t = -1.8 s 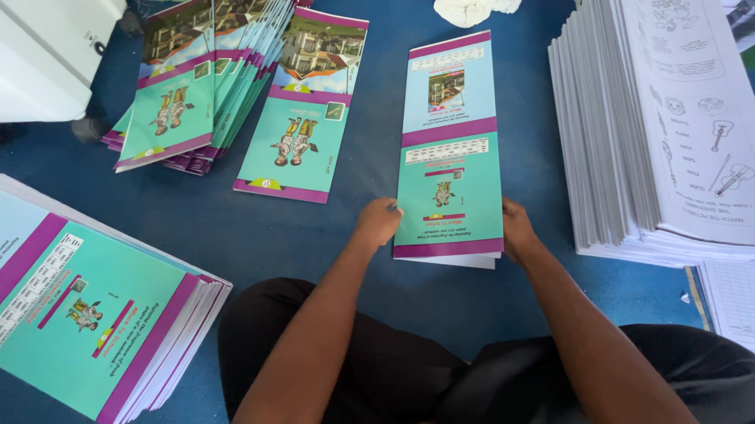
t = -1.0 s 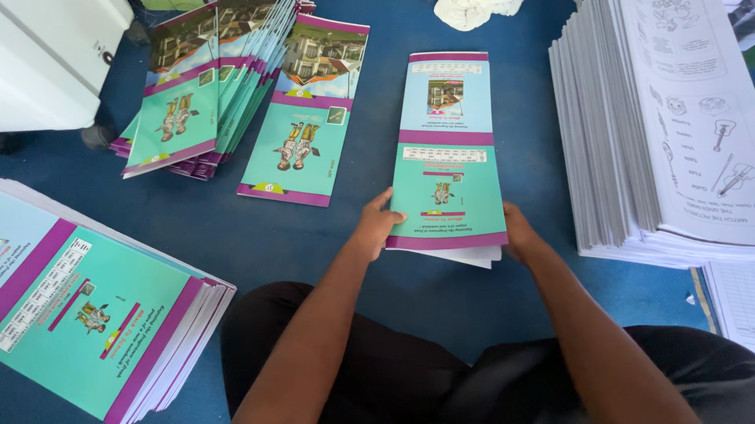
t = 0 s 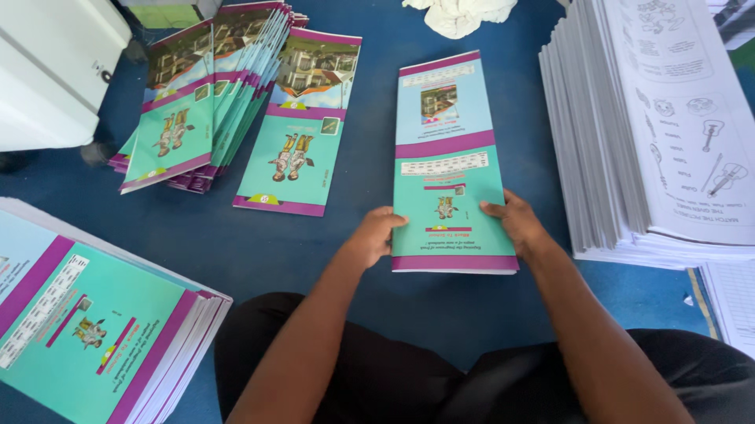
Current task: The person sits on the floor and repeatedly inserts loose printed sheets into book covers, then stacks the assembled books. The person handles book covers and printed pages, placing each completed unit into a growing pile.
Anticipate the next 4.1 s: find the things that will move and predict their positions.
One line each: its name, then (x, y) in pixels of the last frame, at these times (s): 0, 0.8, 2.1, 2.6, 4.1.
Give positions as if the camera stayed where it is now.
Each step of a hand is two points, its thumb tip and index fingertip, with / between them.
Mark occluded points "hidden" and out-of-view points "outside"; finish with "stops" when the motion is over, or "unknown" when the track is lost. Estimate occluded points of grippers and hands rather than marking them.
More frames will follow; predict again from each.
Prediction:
teal and purple book with inserted pages: (448, 160) (434, 104) (471, 118) (468, 115) outside
left hand: (405, 218)/(410, 215) (390, 116)/(393, 110) (424, 139)/(426, 126) (420, 129)/(421, 120) outside
right hand: (482, 203)/(483, 193) (479, 191)/(474, 175) (498, 145)/(515, 108) (495, 141)/(514, 108) (158, 232)/(142, 198)

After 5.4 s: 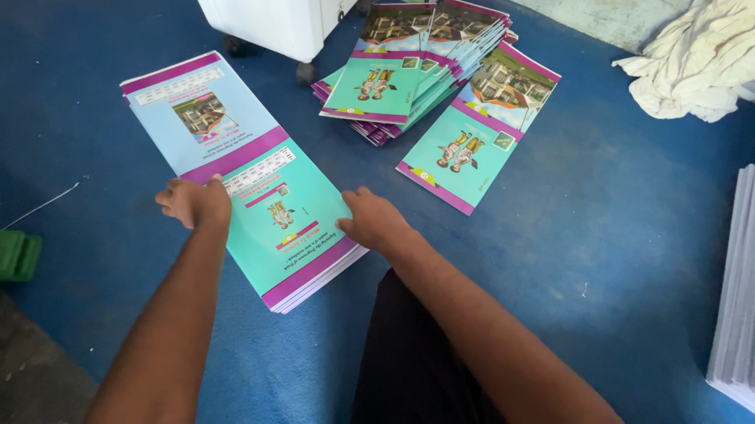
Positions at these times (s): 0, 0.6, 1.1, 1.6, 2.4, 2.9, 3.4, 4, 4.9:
teal and purple book cover: (481, 126) (481, 126) (481, 126) (481, 126) (481, 126) (484, 126) (494, 132) (579, 124) (591, 212)
left hand: (218, 176)/(179, 183) (217, 178)/(186, 183) (236, 152)/(211, 127) (417, 148)/(411, 144) (457, 203)/(453, 191) (462, 213)/(458, 187) (462, 196)/(460, 188) (513, 176)/(517, 164) (524, 264)/(522, 271)
right hand: (340, 222)/(346, 196) (335, 226)/(345, 206) (409, 189)/(420, 175) (522, 247)/(531, 233) (586, 306)/(602, 296) (580, 304)/(597, 297) (581, 305)/(598, 298) (588, 299)/(600, 292) (598, 306)/(601, 301)

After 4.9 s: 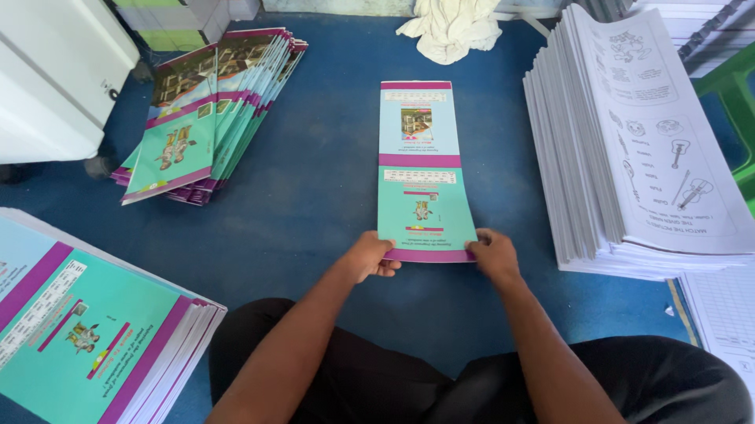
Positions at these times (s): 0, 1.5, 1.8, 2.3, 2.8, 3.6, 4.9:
teal and purple book cover: (421, 168) (421, 174) (416, 179) (402, 180) (405, 180) (413, 178) (414, 178)
left hand: (393, 240)/(398, 246) (403, 204)/(411, 206) (373, 203)/(375, 192) (332, 225)/(320, 202) (339, 227)/(323, 203) (345, 224)/(330, 194) (347, 225)/(336, 193)
right hand: (469, 244)/(473, 237) (429, 233)/(428, 220) (420, 260)/(429, 240) (428, 259)/(445, 241) (438, 255)/(455, 240) (593, 184)/(620, 162) (668, 227)/(748, 229)

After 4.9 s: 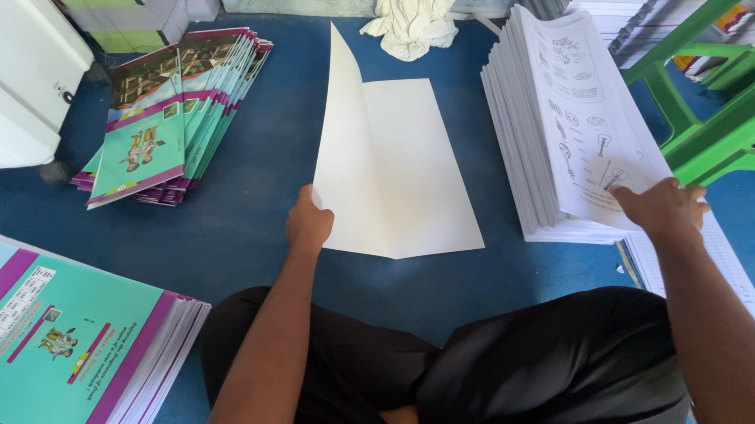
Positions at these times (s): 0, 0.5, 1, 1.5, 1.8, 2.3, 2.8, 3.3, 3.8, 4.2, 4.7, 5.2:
teal and purple book cover: (385, 167) (385, 167) (385, 166) (381, 169) (374, 172) (362, 172) (361, 174) (362, 172) (387, 150) (403, 162) (396, 160) (394, 164)
folded set of printed sheets: (583, 113) (583, 115) (581, 112) (539, 80) (477, 90) (409, 152) (403, 159) (405, 164) (427, 166) hidden hidden hidden
left hand: (322, 215)/(310, 185) (321, 216)/(309, 186) (318, 214)/(308, 183) (323, 202)/(322, 164) (324, 201)/(326, 162) (331, 204)/(335, 164) (337, 204)/(339, 165) (344, 207)/(345, 165) (348, 175)/(378, 185) (379, 235)/(376, 232) (365, 216)/(373, 217) (359, 218)/(363, 220)
right hand: (610, 196)/(673, 193) (630, 191)/(653, 201) (634, 177)/(635, 182) (583, 155)/(578, 146) (516, 164)/(511, 152) (449, 200)/(444, 190) (441, 210)/(437, 199) (442, 212)/(437, 203) (443, 216)/(440, 205) (444, 218)/(442, 210) (437, 218)/(433, 215) (459, 193)/(441, 207)

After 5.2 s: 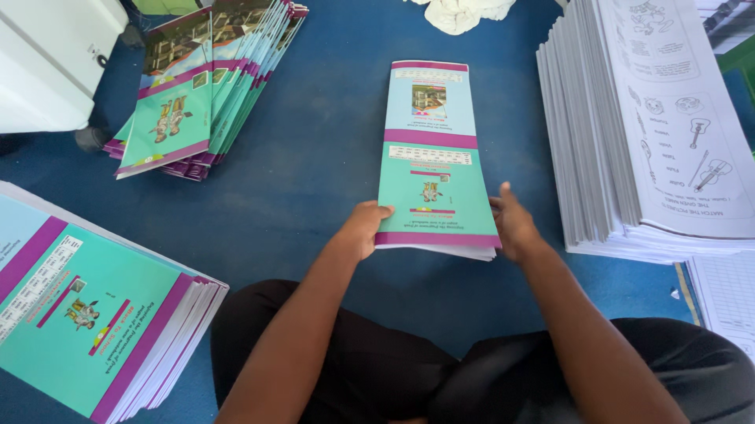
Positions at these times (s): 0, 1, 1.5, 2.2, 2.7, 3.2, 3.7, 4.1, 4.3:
teal and purple book cover: (433, 151) (431, 116) (442, 103) (464, 119) (466, 121) (464, 116) (398, 52) (207, 18) (129, 32)
left hand: (390, 206)/(394, 207) (385, 148)/(393, 146) (396, 101)/(391, 93) (415, 128)/(415, 109) (419, 129)/(420, 119) (421, 130)/(423, 121) (355, 73)/(356, 65) (166, 33)/(168, 30) (69, 30)/(70, 31)
right hand: (503, 188)/(480, 201) (477, 194)/(474, 173) (484, 184)/(486, 159) (491, 159)/(501, 118) (492, 155)/(496, 133) (489, 152)/(496, 129) (458, 180)/(452, 159) (362, 164)/(349, 144) (315, 164)/(301, 138)

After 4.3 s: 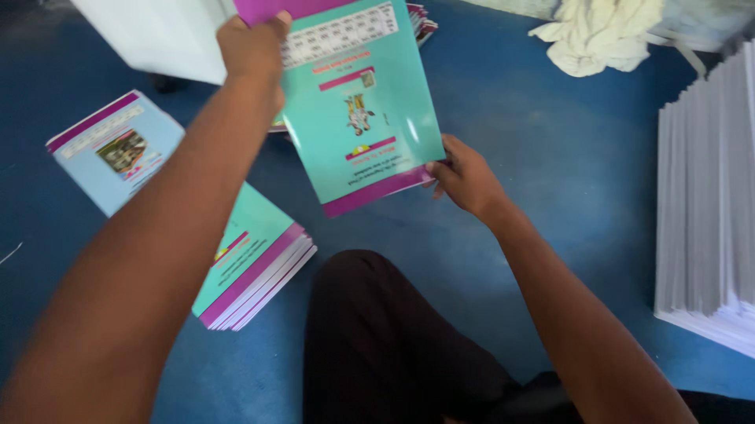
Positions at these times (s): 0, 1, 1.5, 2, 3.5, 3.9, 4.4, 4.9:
teal and purple book cover: (328, 24) (146, 168) (167, 193) stops
left hand: (285, 14)/(285, 14) (121, 179)/(98, 186) (147, 203)/(124, 211) (156, 209)/(115, 223) (157, 209)/(104, 223) (199, 145)/(185, 130) (344, 108)/(311, 91) (327, 118)/(309, 108)
right hand: (432, 165)/(425, 140) (287, 231)/(284, 217) (294, 238)/(294, 220) (294, 240)/(297, 216) (287, 245)/(276, 213) (387, 192)/(398, 173) (434, 218)/(454, 195) (432, 219)/(453, 196)

